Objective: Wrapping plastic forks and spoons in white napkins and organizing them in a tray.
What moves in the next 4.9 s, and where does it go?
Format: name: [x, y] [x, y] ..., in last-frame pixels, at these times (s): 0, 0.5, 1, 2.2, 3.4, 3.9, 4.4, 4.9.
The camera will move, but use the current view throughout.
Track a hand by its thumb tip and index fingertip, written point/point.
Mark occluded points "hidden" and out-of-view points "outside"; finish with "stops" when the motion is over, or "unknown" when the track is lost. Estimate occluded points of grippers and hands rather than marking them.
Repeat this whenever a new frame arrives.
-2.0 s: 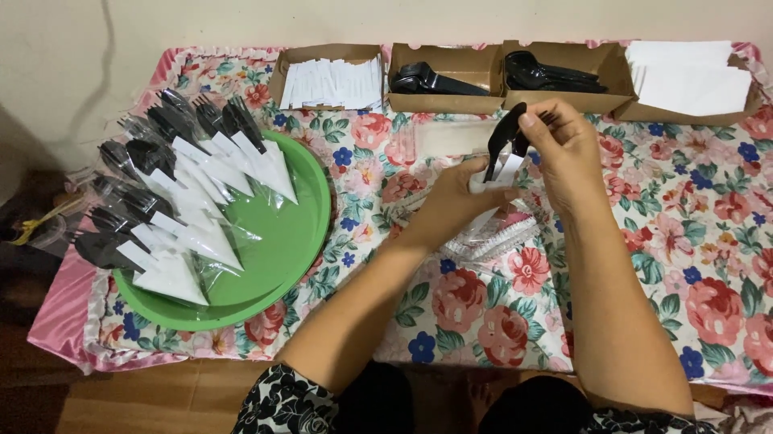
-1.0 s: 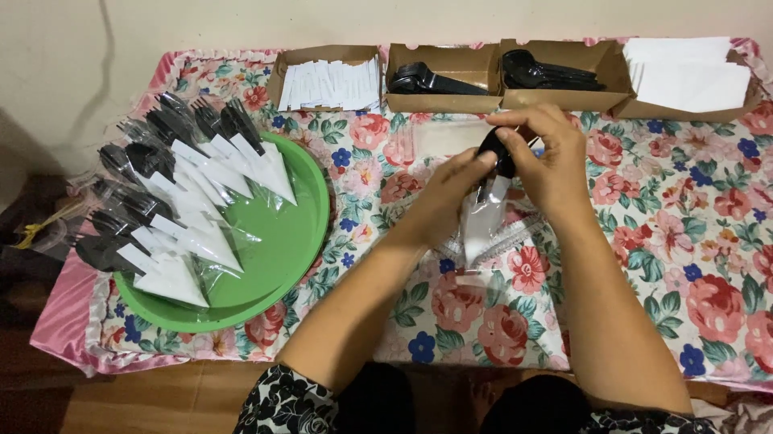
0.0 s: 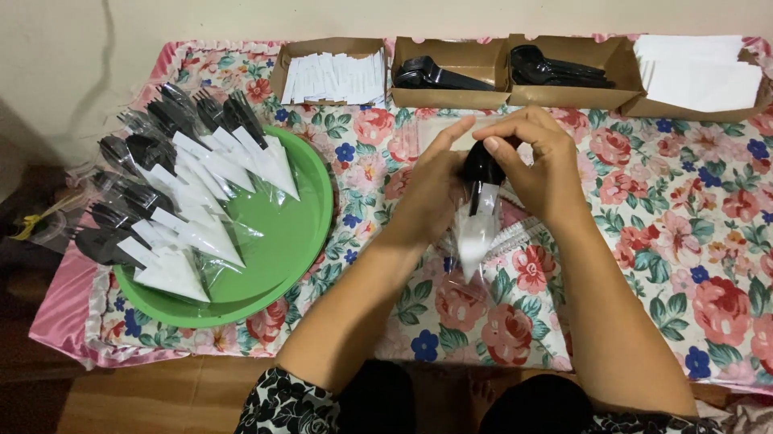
bagged black cutlery set with white napkin: [479, 203] [470, 205] [474, 211] [462, 127] [474, 104] [249, 162] [195, 184] [212, 180]
left hand: [466, 161]/[473, 118] [445, 127]/[446, 80] [462, 135]/[460, 82] [398, 85]/[400, 57] [491, 142]/[478, 125] [271, 192]/[253, 179] [213, 195]/[208, 195] [257, 214]/[250, 179]
right hand: [485, 138]/[478, 130] [467, 161]/[462, 153] [498, 136]/[494, 100] [464, 173]/[479, 176] [494, 127]/[497, 124] [507, 123]/[506, 113] [514, 124]/[509, 121] [545, 112]/[540, 108]

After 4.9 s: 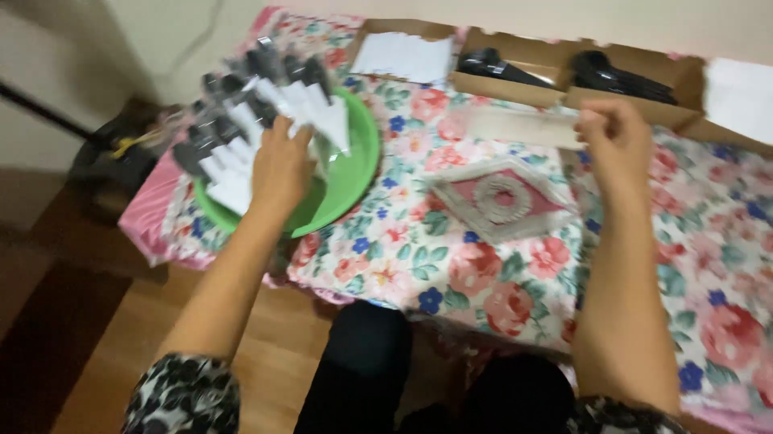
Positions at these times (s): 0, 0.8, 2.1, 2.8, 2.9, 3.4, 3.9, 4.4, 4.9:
white paper napkin: hidden [769, 111] [560, 142] [544, 171] [541, 175] [535, 182] [531, 189] [535, 170] [518, 140]
left hand: [308, 164]/[308, 132] [560, 226]/[567, 196] [510, 114]/[523, 108] [528, 136]/[544, 139] [532, 140]/[546, 141] [537, 147]/[548, 125] [535, 142]/[540, 135] [523, 133]/[534, 124] [495, 114]/[500, 110]
right hand: [586, 113]/[582, 108] [680, 135]/[723, 121] [620, 124]/[627, 103] [584, 144]/[586, 131] [578, 148]/[581, 134] [564, 153]/[565, 143] [533, 162]/[544, 152] [524, 170]/[552, 135] [492, 191]/[533, 134]

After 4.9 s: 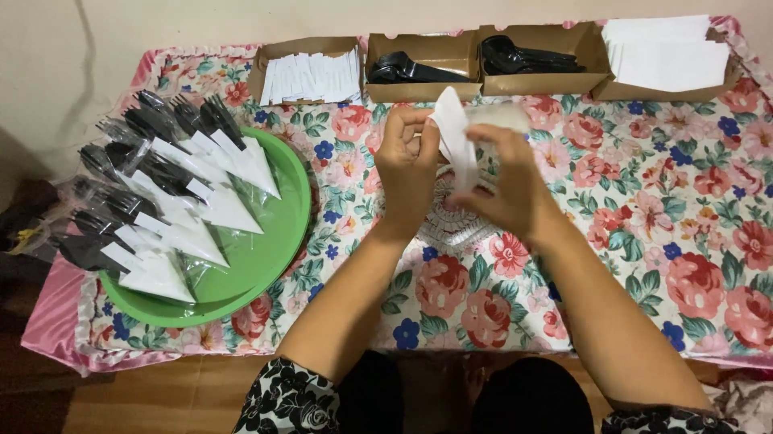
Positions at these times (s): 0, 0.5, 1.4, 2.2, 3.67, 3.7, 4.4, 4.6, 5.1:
white paper napkin: [457, 142] [486, 139] [484, 169] [485, 188] [489, 171] [489, 170] [510, 159] [507, 170] [505, 198]
left hand: [427, 124]/[431, 119] [425, 123]/[433, 112] [444, 118]/[444, 128] [466, 132]/[465, 145] [459, 129]/[456, 101] [459, 130]/[458, 102] [461, 132]/[458, 131] [457, 139]/[476, 121] [472, 144]/[475, 140]
right hand: [444, 203]/[470, 135] [520, 134]/[516, 135] [527, 137]/[526, 129] [477, 165]/[496, 143] [532, 128]/[531, 106] [531, 128]/[529, 106] [562, 127]/[570, 114] [566, 131]/[577, 124] [523, 136]/[525, 129]

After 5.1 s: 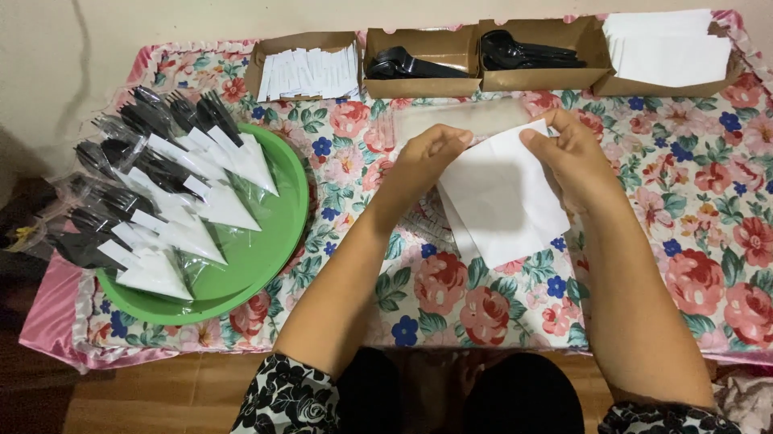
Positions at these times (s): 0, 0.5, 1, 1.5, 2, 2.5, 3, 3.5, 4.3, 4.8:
white paper napkin: [504, 194] [516, 180] [506, 172] [492, 141] [492, 163] [488, 173] [486, 184] [483, 188] [484, 184] [487, 174]
left hand: [470, 139]/[473, 135] [468, 146]/[478, 150] [460, 130]/[469, 146] [435, 129]/[439, 131] [420, 155]/[434, 140] [423, 154]/[428, 141] [466, 180]/[471, 168] [463, 204]/[473, 170] [452, 203]/[471, 166] [454, 194]/[468, 151]
right hand: [522, 131]/[524, 124] [550, 118]/[550, 119] [532, 140]/[521, 131] [531, 147]/[522, 138] [546, 137]/[542, 132] [542, 143]/[535, 144] [526, 162]/[511, 167] [521, 161]/[511, 162] [539, 172]/[524, 161] [546, 160]/[531, 149]

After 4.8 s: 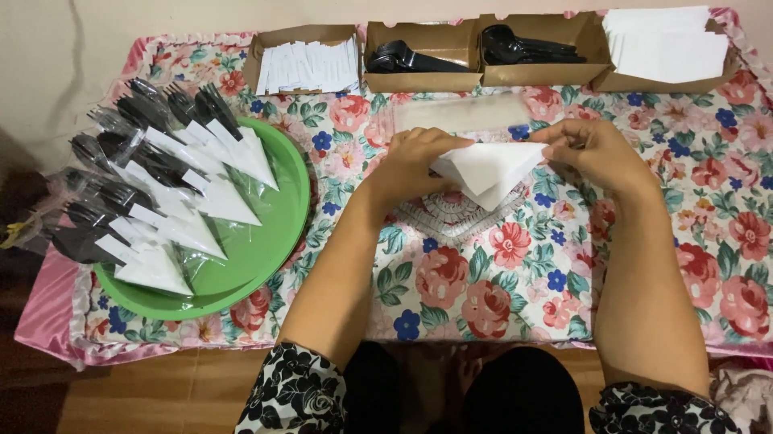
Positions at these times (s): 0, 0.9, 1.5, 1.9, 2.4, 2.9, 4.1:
white paper napkin: [488, 169] [484, 150] [486, 147] [486, 150] [485, 146] [483, 148] [492, 178]
left hand: [455, 189]/[469, 145] [447, 130]/[454, 140] [442, 127]/[455, 131] [445, 128]/[457, 137] [441, 125]/[454, 131] [441, 125]/[455, 130] [487, 144]/[477, 143]
right hand: [547, 154]/[532, 144] [540, 144]/[549, 149] [543, 126]/[558, 139] [539, 133]/[546, 110] [544, 131]/[555, 130] [545, 133]/[566, 130] [512, 149]/[520, 147]

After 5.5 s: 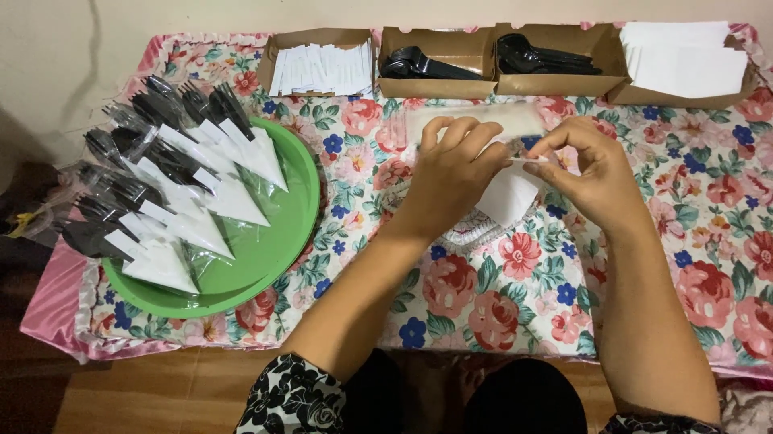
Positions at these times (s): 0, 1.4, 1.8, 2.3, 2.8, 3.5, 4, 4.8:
white paper napkin: [505, 190] [511, 191] [512, 189] [512, 150] [503, 156] [510, 158] [514, 159] [500, 172]
left hand: [504, 150]/[499, 152] [508, 155]/[506, 153] [515, 164]/[507, 147] [474, 120]/[471, 127] [466, 116]/[465, 125] [464, 134]/[468, 131] [468, 186]/[470, 160] [431, 160]/[442, 151]
right hand: [528, 162]/[531, 156] [536, 157]/[538, 143] [540, 154]/[551, 149] [573, 131]/[590, 131] [566, 135]/[572, 121] [573, 128]/[584, 125] [577, 134]/[583, 131] [562, 154]/[565, 144]

